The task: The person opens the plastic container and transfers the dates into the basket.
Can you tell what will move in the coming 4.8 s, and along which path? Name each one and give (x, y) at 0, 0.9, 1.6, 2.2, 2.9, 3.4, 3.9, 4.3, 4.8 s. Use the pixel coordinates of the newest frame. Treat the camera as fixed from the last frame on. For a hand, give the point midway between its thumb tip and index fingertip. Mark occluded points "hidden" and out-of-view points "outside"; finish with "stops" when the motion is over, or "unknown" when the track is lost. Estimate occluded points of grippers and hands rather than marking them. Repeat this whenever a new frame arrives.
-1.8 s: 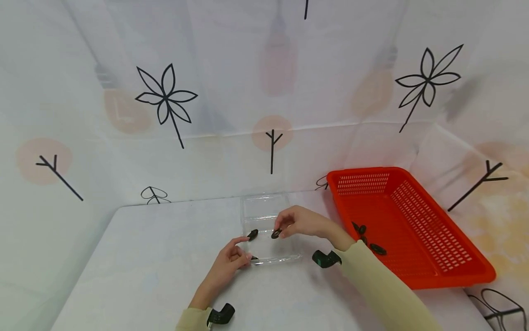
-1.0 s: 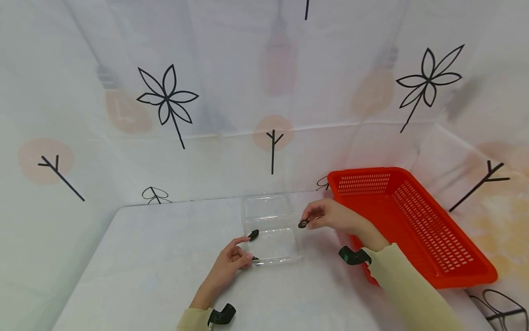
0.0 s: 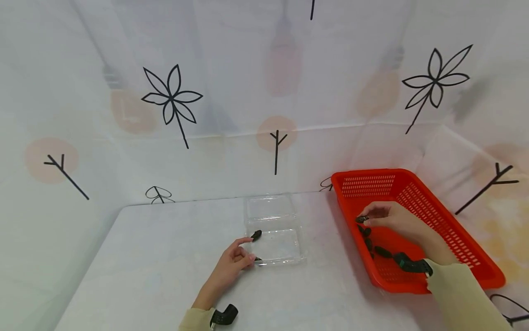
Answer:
dark date: (362, 219) (374, 221) (376, 242) stops
right hand: (370, 222) (384, 222) (387, 223) (390, 215) (374, 212) (352, 220) (325, 232) (306, 239) (288, 242)

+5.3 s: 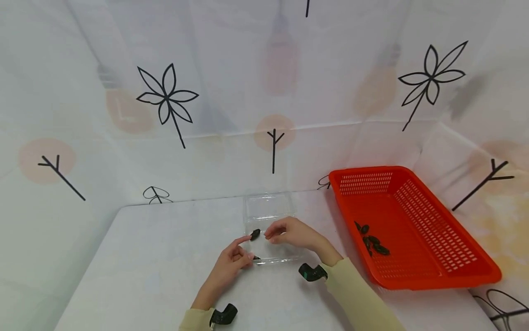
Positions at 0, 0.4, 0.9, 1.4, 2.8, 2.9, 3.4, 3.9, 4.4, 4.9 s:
dark date: (256, 257) (256, 257) (256, 257) (256, 257) (259, 259) (260, 259) (262, 253) (262, 246) (263, 238) (269, 232)
right hand: (274, 240) (267, 240) (262, 245) (262, 254) (265, 261) (265, 261) (264, 255) (264, 246) (266, 238) (272, 230)

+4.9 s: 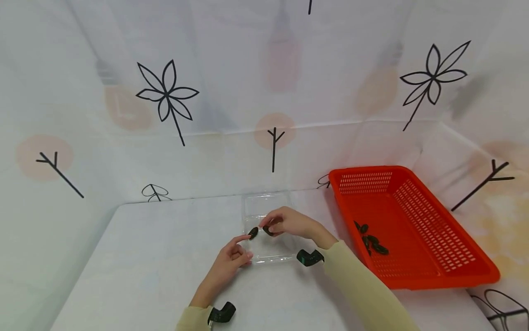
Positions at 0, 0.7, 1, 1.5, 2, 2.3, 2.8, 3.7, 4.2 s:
dark date: (269, 231) (286, 219) (296, 211) (325, 202) (358, 205) (380, 210) (385, 216) (374, 231) (374, 231)
right hand: (272, 229) (291, 216) (302, 209) (331, 200) (364, 201) (383, 207) (391, 214) stops

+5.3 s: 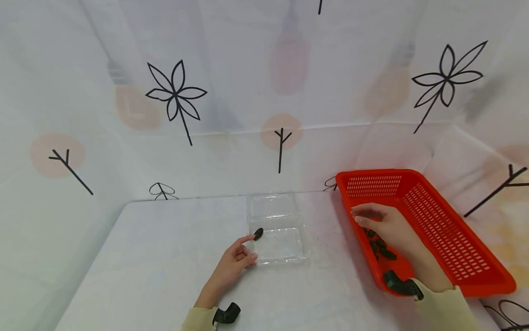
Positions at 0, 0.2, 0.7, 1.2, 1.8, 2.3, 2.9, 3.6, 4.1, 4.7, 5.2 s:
dark date: (259, 234) (259, 234) (259, 234) (259, 234) (259, 234) (259, 234) (258, 240) (258, 249) (257, 251) stops
right hand: (362, 216) (349, 219) (321, 228) (293, 229) (277, 225) (268, 226) (269, 237) (266, 244) (265, 248) (266, 251) (268, 253)

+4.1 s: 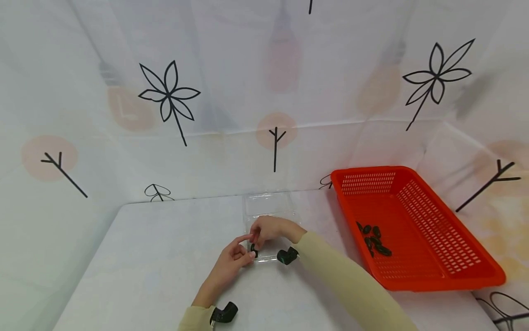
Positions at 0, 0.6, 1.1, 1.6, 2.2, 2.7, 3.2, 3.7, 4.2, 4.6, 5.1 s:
dark date: (254, 250) (255, 251) (257, 252) (260, 251) (268, 239) (281, 228) (303, 212) (346, 209) (385, 214) (394, 214) (396, 223)
right hand: (261, 247) (262, 250) (264, 253) (267, 250) (276, 237) (290, 227) (314, 212) (358, 211) (395, 215) (403, 215) (409, 222)

